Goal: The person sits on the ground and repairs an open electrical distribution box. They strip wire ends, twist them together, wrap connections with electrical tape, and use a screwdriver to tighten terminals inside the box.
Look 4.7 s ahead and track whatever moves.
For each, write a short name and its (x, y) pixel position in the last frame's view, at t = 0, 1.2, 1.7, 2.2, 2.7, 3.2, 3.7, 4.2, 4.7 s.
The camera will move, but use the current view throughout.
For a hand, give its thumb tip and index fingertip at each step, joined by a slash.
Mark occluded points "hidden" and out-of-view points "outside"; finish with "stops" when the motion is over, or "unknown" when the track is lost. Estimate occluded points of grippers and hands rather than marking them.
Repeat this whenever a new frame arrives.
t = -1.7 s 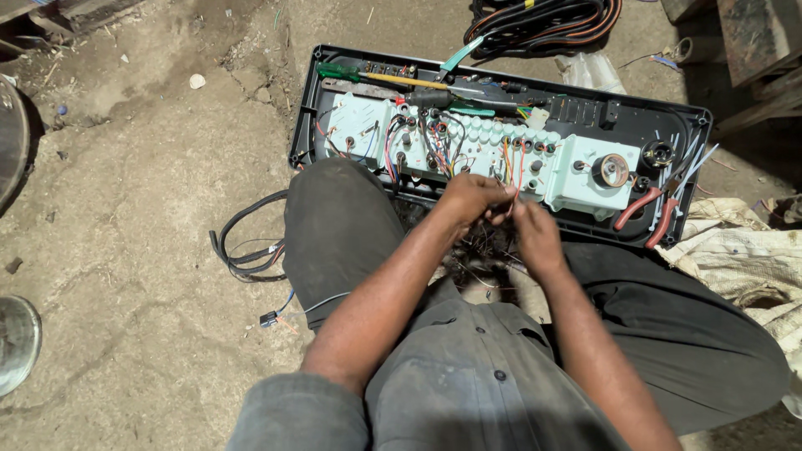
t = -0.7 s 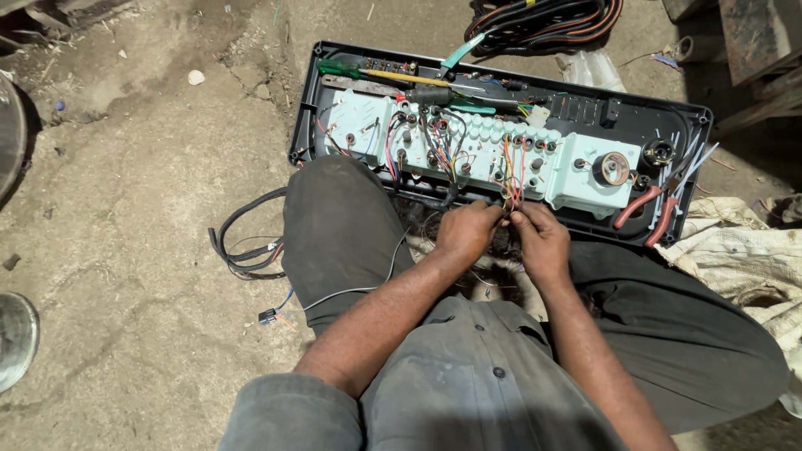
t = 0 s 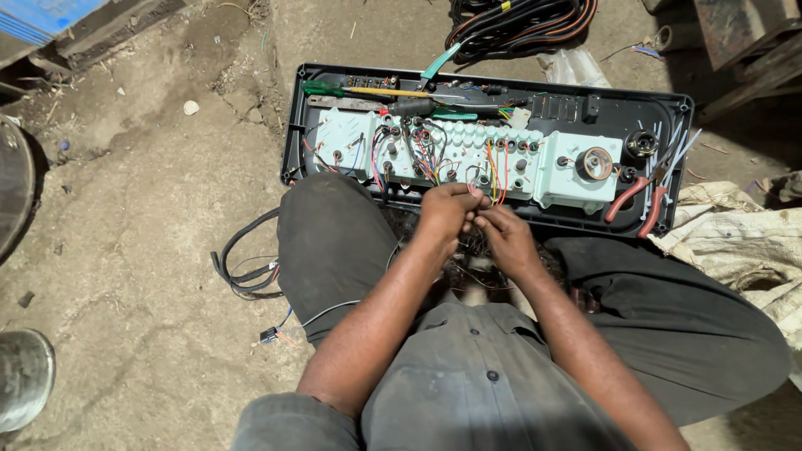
orange, red and yellow wire bundle: (493, 203) (492, 215) (495, 220) (499, 223) (503, 208) (494, 229) (490, 227) (498, 220) (494, 225)
left hand: (478, 193)/(481, 195) (466, 200)/(458, 200) (461, 195)/(452, 186) (491, 218)/(491, 213) (512, 219)/(500, 211) (493, 213)/(491, 212) (484, 207)/(488, 212) (508, 218)/(493, 210) (494, 205)/(491, 206)
right hand: (480, 222)/(478, 214) (515, 216)/(513, 206) (507, 233)/(509, 222) (504, 235)/(499, 234) (509, 234)/(505, 238) (511, 230)/(504, 234) (513, 230)/(505, 232) (518, 229)/(505, 230) (514, 242)/(498, 230)

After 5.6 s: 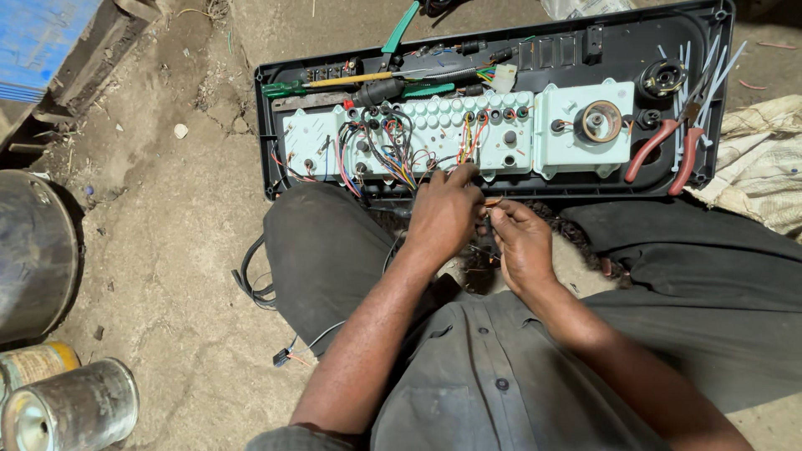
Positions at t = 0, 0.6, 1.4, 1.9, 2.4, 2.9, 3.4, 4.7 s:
black panel housing with pale green wired board: (493, 113) (493, 113) (493, 113) (493, 113) (441, 116) (443, 114) (452, 110) (490, 125)
orange, red and yellow wire bundle: (486, 202) (484, 201) (481, 213) (470, 207) stops
off-white woven sack: (758, 163) (758, 163) (758, 163) (758, 163) (758, 163) (758, 163) (758, 163) outside
left hand: (475, 212)/(474, 205) (482, 202)/(479, 194) (470, 203)/(467, 184) (413, 227)/(407, 198) (428, 160)/(427, 147) (439, 156)/(438, 148) (458, 176)/(441, 156) (564, 146)/(593, 105)
right hand: (495, 213)/(491, 207) (491, 208)/(493, 198) (513, 217)/(514, 202) (580, 207)/(568, 208) (602, 196)/(604, 168) (776, 306)/(795, 252) (697, 285)/(694, 265) (759, 180)/outside

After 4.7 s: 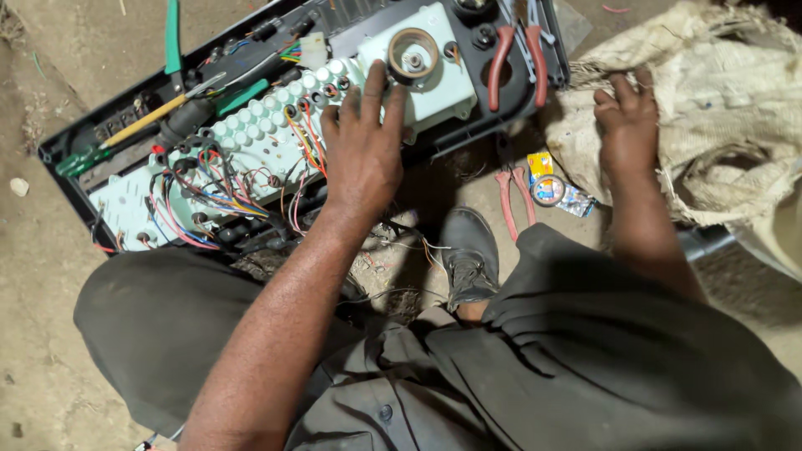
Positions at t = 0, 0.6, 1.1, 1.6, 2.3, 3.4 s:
black panel housing with pale green wired board: (313, 125) (342, 119) (252, 157) stops
off-white woven sack: (683, 113) (498, 273) stops
small grey connector with thin wires: hidden hidden (511, 195) (455, 214) (387, 318) (366, 330)
left hand: (386, 134)/(395, 85) (418, 129)/(408, 91) (508, 214)/(511, 171) (400, 207)/(439, 195) (380, 332)/(383, 314) (354, 334)/(375, 305)
right hand: (606, 111)/(640, 73) (506, 181)/(505, 175) (615, 151)/(606, 148) (556, 183)/(555, 157) (428, 342)/(429, 282) (381, 328)/(360, 368)

